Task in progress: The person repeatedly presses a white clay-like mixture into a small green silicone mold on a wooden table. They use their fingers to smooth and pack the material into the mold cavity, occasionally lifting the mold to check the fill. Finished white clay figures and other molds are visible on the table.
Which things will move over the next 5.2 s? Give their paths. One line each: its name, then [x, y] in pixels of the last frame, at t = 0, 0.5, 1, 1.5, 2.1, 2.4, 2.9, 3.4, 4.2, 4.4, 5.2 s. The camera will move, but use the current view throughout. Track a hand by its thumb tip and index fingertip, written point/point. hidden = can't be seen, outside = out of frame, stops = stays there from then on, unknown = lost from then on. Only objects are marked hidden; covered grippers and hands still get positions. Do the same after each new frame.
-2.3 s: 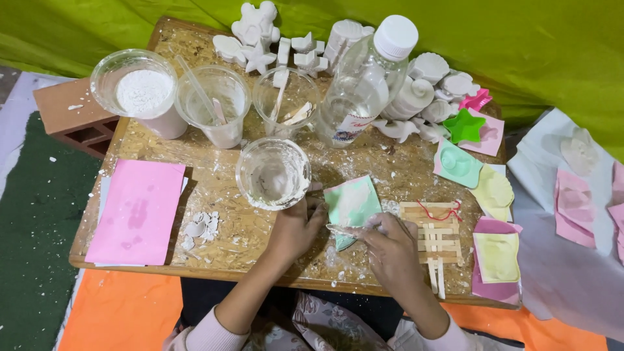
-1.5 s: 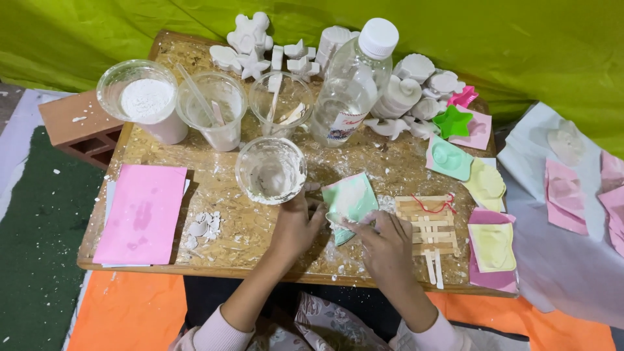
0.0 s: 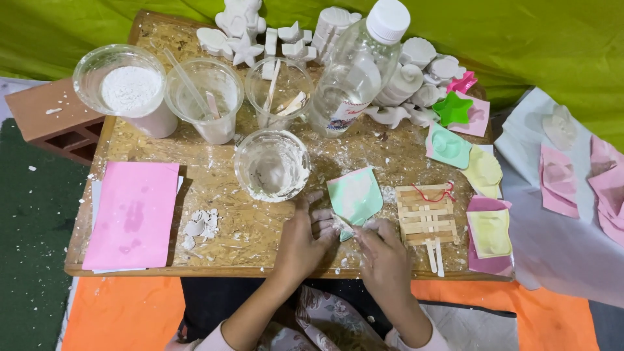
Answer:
mint green silicone mold: [354, 199] [352, 198] [356, 197] [360, 197] [360, 196] [360, 195] [362, 196] [363, 196] [363, 195] stops
plaster-coated spoon: [348, 227] [352, 226] [358, 225] [353, 225] [359, 209] [353, 221] [360, 218] [366, 207] [361, 199] [357, 187] [373, 189]
right hand: [366, 243]/[356, 234] [374, 241]/[358, 232] [378, 239]/[362, 228] [382, 237]/[368, 231] [373, 215]/[360, 204] [382, 228]/[353, 216] [385, 236]/[368, 226] [379, 230]/[376, 214] [378, 213]/[367, 207] [371, 201]/[368, 190] [389, 201]/[381, 192]

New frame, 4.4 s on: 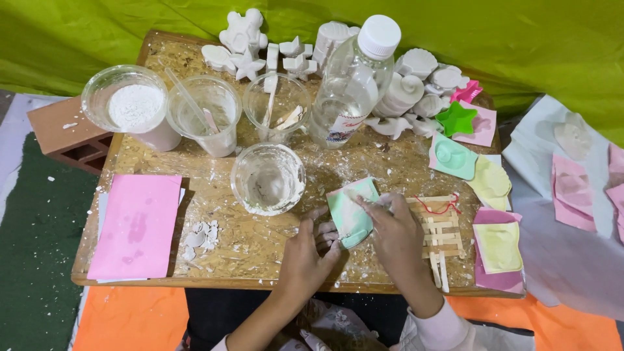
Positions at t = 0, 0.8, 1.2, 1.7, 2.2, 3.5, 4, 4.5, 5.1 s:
mint green silicone mold: [353, 211] [357, 208] [358, 208] [355, 209] [350, 211] [316, 252] [316, 252] [350, 215] [356, 212]
plaster-coated spoon: [357, 200] [373, 202] [367, 225] [345, 242] [355, 230] [309, 204] [366, 214] [355, 235] [363, 228]
left hand: [337, 247]/[325, 211] [339, 247]/[324, 210] [338, 249]/[326, 210] [338, 248]/[326, 211] [338, 248]/[325, 210] [293, 201]/[233, 153] [276, 226]/[241, 208] [345, 250]/[339, 233] [341, 252]/[335, 228]
right hand: [371, 213]/[368, 203] [389, 214]/[381, 205] [381, 237]/[379, 236] [368, 257]/[355, 249] [372, 242]/[361, 234] [332, 212]/[330, 213] [382, 220]/[368, 216] [388, 249]/[357, 235] [391, 234]/[366, 230]

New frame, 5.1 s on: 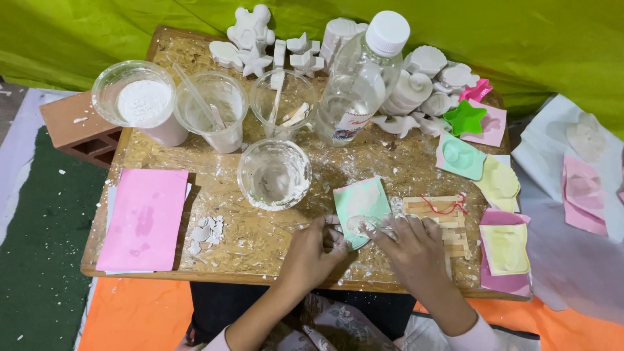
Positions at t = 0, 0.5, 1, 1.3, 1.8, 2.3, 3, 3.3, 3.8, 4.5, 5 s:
plaster-coated spoon: [368, 225] [366, 233] [357, 240] [356, 236] [360, 221] [360, 235] [358, 234] [358, 237] [366, 221] [366, 218] [358, 237]
right hand: [396, 232]/[371, 228] [394, 251]/[367, 232] [380, 249]/[363, 241] [390, 246]/[362, 236] [381, 243]/[362, 219] [385, 249]/[366, 240] [376, 245]/[369, 239] [385, 258]/[367, 240] [395, 241]/[371, 221] [389, 236]/[378, 221] [383, 247]/[362, 235]

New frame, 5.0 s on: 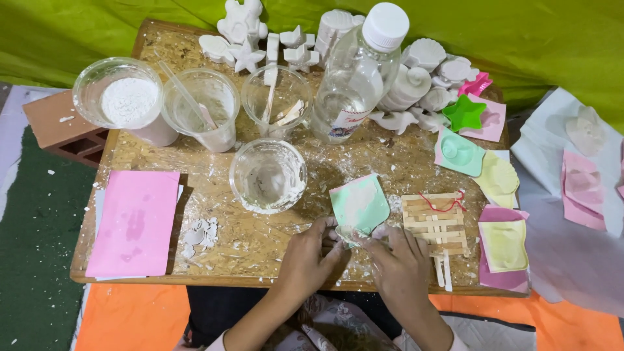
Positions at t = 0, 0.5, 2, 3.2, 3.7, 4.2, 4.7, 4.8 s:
plaster-coated spoon: [356, 237] [351, 238] [359, 242] [353, 214] [357, 232] [381, 216] [390, 194] [374, 187]
left hand: [341, 245]/[338, 227] [340, 246]/[337, 228] [341, 245]/[339, 225] [341, 244]/[339, 232] [342, 245]/[336, 222] [354, 249]/[334, 225] [347, 241]/[341, 223] [343, 239]/[341, 228]
right hand: [381, 247]/[360, 235] [376, 248]/[364, 240] [368, 251]/[363, 252] [368, 218]/[361, 217] [373, 234]/[365, 230] [390, 222]/[400, 239] [397, 202]/[396, 214] [381, 197]/[386, 212]

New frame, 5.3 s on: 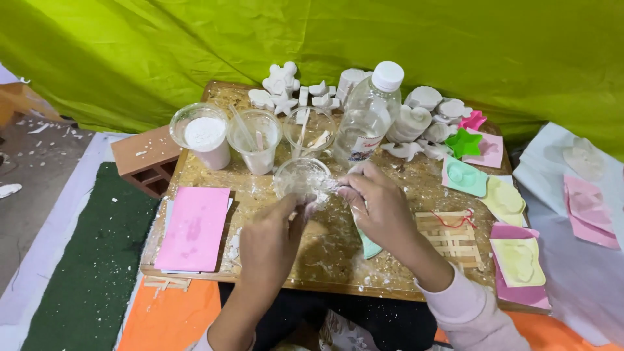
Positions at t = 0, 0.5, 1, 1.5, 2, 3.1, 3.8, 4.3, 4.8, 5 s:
mint green silicone mold: [368, 239] [368, 239] [368, 239] [368, 239] [368, 239] [378, 217] stops
plaster-coated spoon: [331, 185] [330, 178] [337, 174] [340, 185] [421, 192] [381, 225] [380, 207] [379, 232] stops
left hand: [311, 208]/[308, 202] [310, 189]/[292, 174] [287, 182]/[290, 180] [280, 178]/[283, 174] [297, 195]/[283, 199] [355, 224]/[351, 216] [354, 228]/[348, 216] [351, 222]/[351, 215] [351, 222]/[350, 213] [351, 223]/[344, 209]
right hand: [341, 189]/[338, 187] [343, 181]/[335, 181] [348, 177]/[346, 177] [363, 186]/[357, 192] [430, 197]/[427, 205] [399, 228]/[390, 227] [384, 213]/[383, 216] [395, 241]/[390, 234] [394, 244]/[390, 236] [402, 246]/[386, 233]

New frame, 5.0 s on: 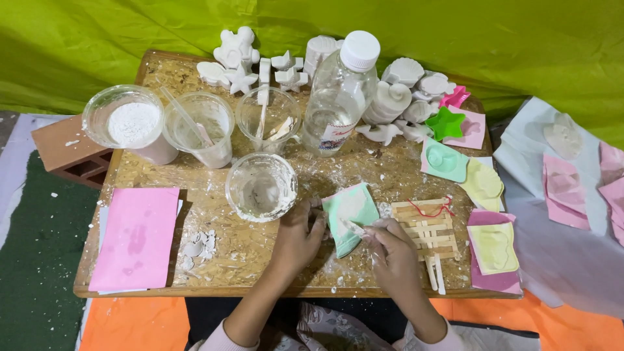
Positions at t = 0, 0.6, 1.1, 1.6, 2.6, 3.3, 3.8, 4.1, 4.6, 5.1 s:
mint green silicone mold: [350, 216] [349, 217] [349, 217] [349, 216] [350, 216] [350, 215] [343, 227] [345, 246] [349, 224] [340, 226]
plaster-coated spoon: [357, 229] [354, 218] [354, 230] [353, 236] [345, 238] [344, 245] [311, 191] [261, 187] [283, 180] [283, 180]
left hand: [323, 219]/[316, 202] [322, 220]/[318, 204] [322, 221]/[315, 201] [322, 220]/[315, 201] [323, 220]/[319, 204] [322, 218]/[316, 200] [321, 217]/[322, 209] [327, 222]/[319, 234] [327, 224]/[321, 236] [322, 217]/[317, 196]
right hand: [378, 242]/[361, 229] [369, 234]/[364, 222] [378, 248]/[367, 235] [374, 252]/[360, 236] [370, 251]/[357, 240] [367, 261]/[356, 251] [329, 199]/[323, 191] [258, 181]/[265, 192] [410, 221]/[403, 196] [363, 230]/[375, 197]

